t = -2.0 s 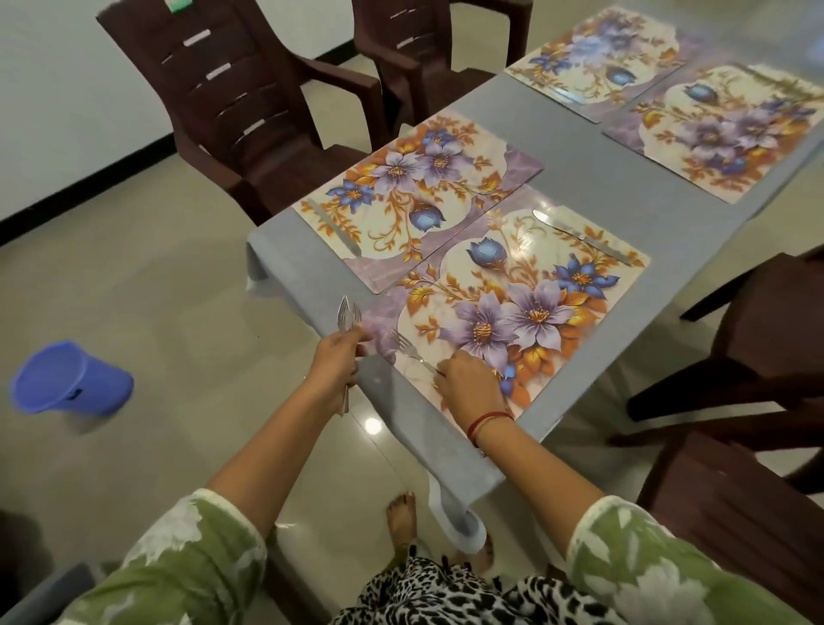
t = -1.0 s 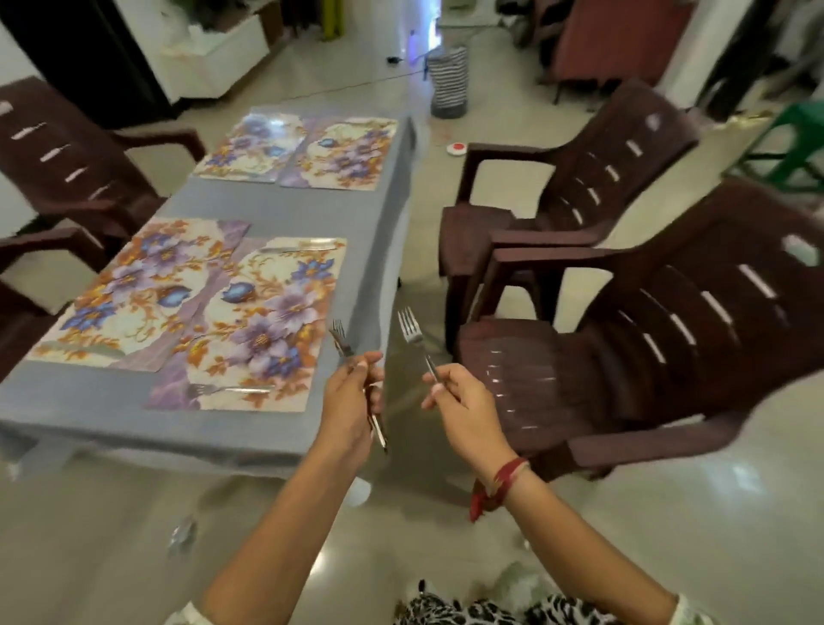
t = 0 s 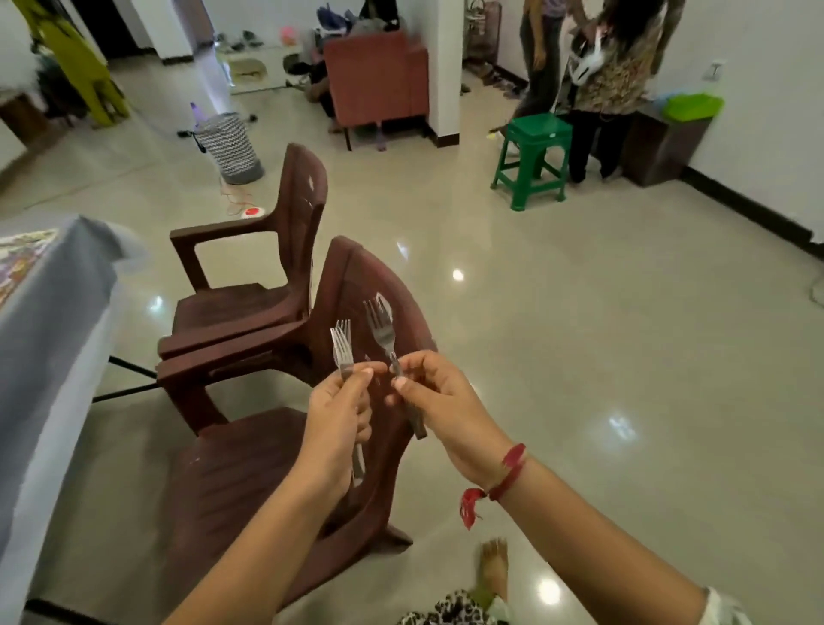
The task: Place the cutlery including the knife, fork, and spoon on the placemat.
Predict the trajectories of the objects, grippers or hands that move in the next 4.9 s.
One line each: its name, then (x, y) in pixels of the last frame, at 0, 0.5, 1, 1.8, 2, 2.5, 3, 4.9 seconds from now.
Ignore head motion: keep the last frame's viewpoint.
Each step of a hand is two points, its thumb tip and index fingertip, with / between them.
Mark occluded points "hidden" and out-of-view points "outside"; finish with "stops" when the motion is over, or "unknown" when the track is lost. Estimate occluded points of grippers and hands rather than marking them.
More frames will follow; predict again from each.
steel fork: (394, 363) (441, 195) (421, 138) (303, 95) (264, 102) (165, 135) (45, 165) outside
steel fork: (350, 397) (437, 221) (428, 149) (305, 111) (270, 105) (188, 133) (93, 158) (14, 244)
left hand: (364, 371)/(383, 370) (434, 201)/(446, 197) (419, 137)/(426, 132) (296, 103)/(301, 102) (261, 100)/(262, 98) (173, 129)/(172, 131) (76, 155)/(72, 158) outside
right hand: (395, 378)/(386, 371) (446, 191)/(441, 189) (427, 127)/(425, 126) (304, 86)/(305, 85) (268, 90)/(267, 89) (167, 115)/(162, 113) (43, 142)/(42, 138) outside

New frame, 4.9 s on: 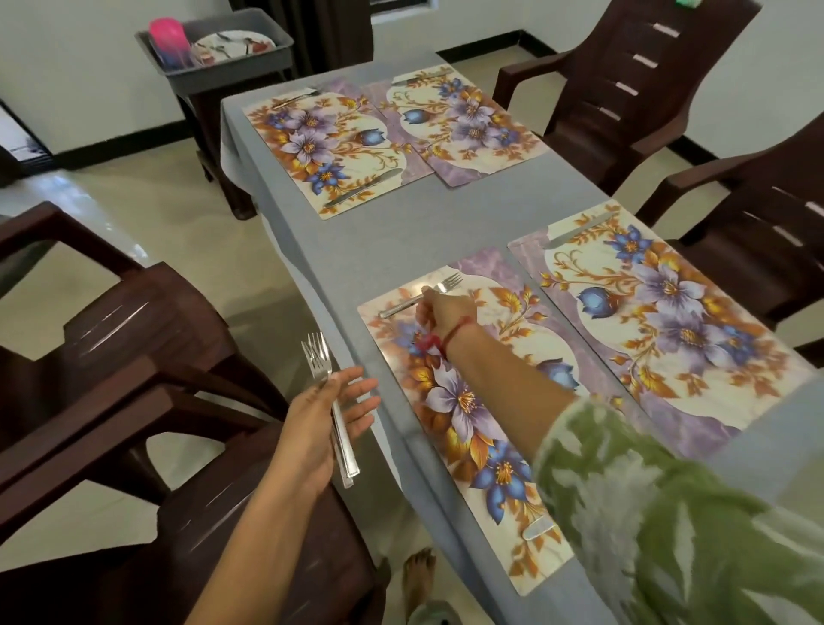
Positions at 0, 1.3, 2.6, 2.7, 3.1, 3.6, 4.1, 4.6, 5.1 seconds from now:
steel fork: hidden outside (697, 389) stops
steel fork: (332, 407) outside outside outside outside outside outside outside outside
left hand: (338, 372)/(364, 370) outside outside outside outside outside outside outside outside
right hand: (423, 300)/(425, 306) outside outside outside outside outside outside outside outside

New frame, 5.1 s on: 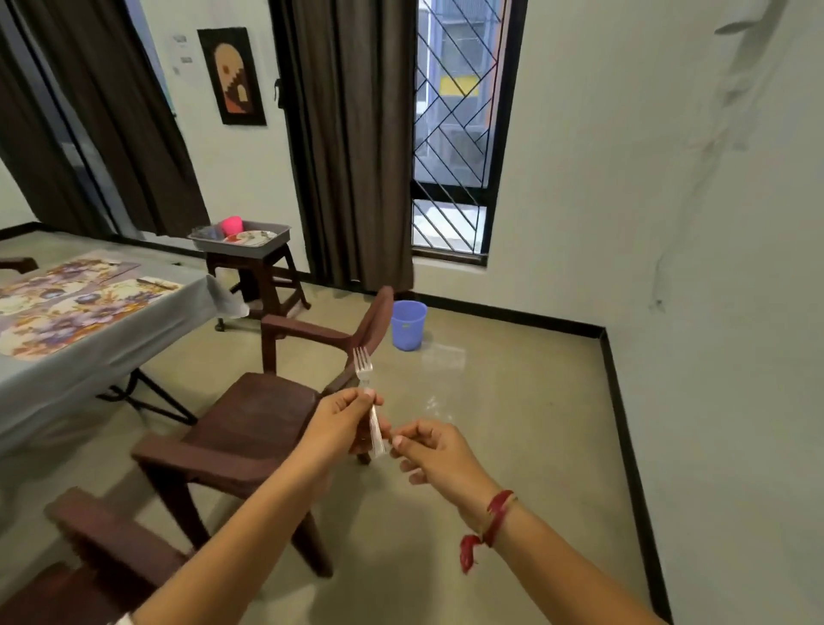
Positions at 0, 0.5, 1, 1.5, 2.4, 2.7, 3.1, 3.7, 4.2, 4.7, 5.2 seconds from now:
steel fork: (369, 402) (442, 271) (395, 222) (326, 202) (172, 212) (103, 239) (44, 294) (38, 299) (54, 261) (102, 233) hidden
left hand: (372, 395)/(386, 408) (424, 283)/(435, 289) (376, 253)/(387, 258) (315, 236)/(320, 245) (165, 250)/(159, 253) (102, 281)/(96, 283) (44, 329)/(40, 336) (27, 335)/(25, 344) (59, 291)/(39, 302) (184, 233)/(173, 237) (242, 203)/(237, 209)
right hand: (394, 440)/(389, 447) (450, 277)/(441, 288) (382, 242)/(378, 244) (306, 227)/(310, 228) (157, 243)/(165, 236) (99, 267)/(99, 267) (97, 277)/(97, 280) (96, 282)/(95, 280) (104, 268)/(103, 270) (193, 230)/(190, 229) (254, 201)/(252, 200)

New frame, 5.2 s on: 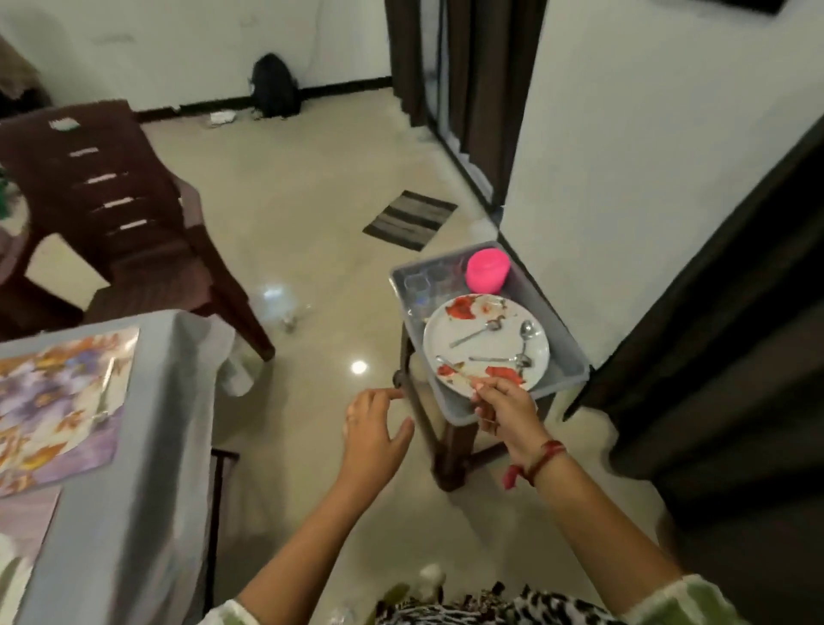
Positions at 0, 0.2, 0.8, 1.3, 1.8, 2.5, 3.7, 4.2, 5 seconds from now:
steel spoon: (500, 360) (500, 360) (500, 360) (500, 360) (500, 360) (502, 382) (513, 375) (526, 318) (413, 318)
steel spoon: (457, 371) (457, 371) (461, 364) (456, 378) (509, 380) (501, 399) (511, 372) (522, 310) (391, 330)
pair of steel spoons: (476, 332) (476, 332) (476, 332) (476, 332) (483, 329) (526, 338) (499, 318) (468, 250) (302, 345)
left hand: (412, 417)/(403, 400) (434, 405)/(427, 384) (442, 324)/(441, 313) (455, 328)/(459, 321) (481, 333)/(477, 328) (532, 333)/(533, 333) (497, 315)/(496, 318) (465, 249)/(468, 257) (320, 347)/(316, 369)
right hand: (477, 388)/(471, 388) (502, 388)/(495, 387) (485, 367)/(482, 367) (460, 363)/(459, 362) (490, 366)/(489, 358) (498, 391)/(493, 376) (504, 350)/(539, 341) (518, 293)/(517, 294) (396, 310)/(385, 317)

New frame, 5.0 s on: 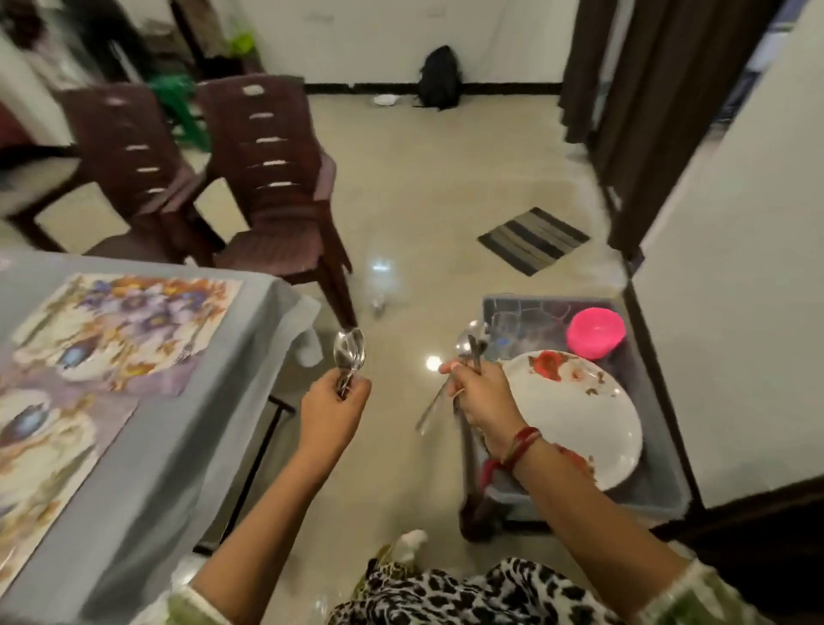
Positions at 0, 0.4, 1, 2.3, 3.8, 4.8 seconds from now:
steel spoon: (474, 376) (343, 467) outside (275, 296) (53, 312) (60, 312)
steel spoon: (448, 378) (335, 458) outside (128, 336) (56, 338) (187, 203)
pair of steel spoons: (346, 369) (243, 499) outside (110, 359) (78, 322) (198, 206)
left hand: (363, 378)/(350, 401) (307, 513)/(293, 506) outside (138, 362)/(135, 353) (92, 330)/(101, 331) (211, 218)/(206, 217)
right hand: (456, 365)/(440, 370) (320, 468)/(305, 475) outside (288, 295)/(274, 303) (64, 303)/(58, 311) (188, 210)/(196, 216)

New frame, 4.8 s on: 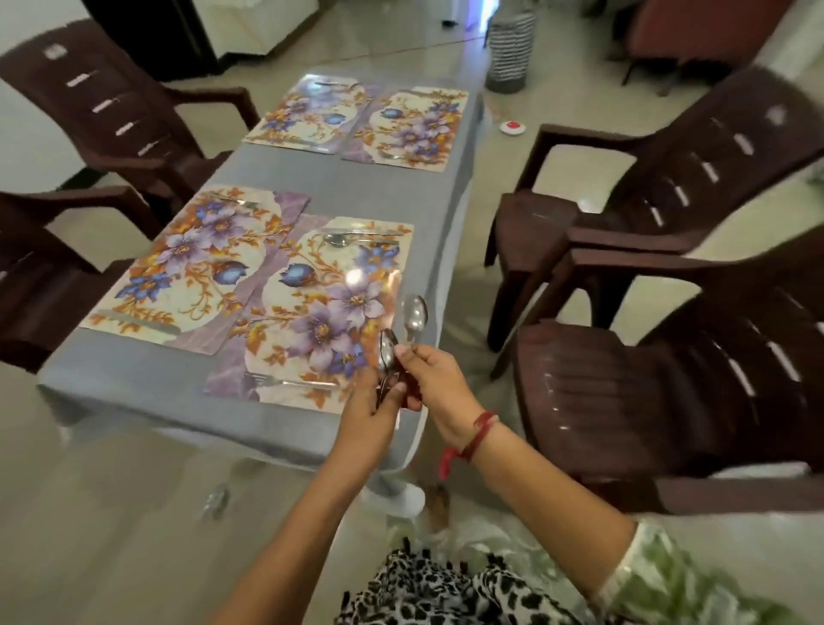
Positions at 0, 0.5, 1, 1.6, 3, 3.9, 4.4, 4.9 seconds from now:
steel spoon: (413, 341) (742, 507) outside outside outside outside (509, 10) (458, 25)
pair of steel spoons: (385, 369) (610, 451) outside outside outside outside (546, 12) (507, 12)
left hand: (400, 382)/(406, 372) (622, 459)/(637, 487) outside outside outside outside (542, 12)/(540, 10) (503, 12)/(499, 11)
right hand: (396, 349)/(389, 364) (736, 486)/(715, 488) outside outside outside outside (510, 8)/(505, 8) (459, 20)/(450, 25)

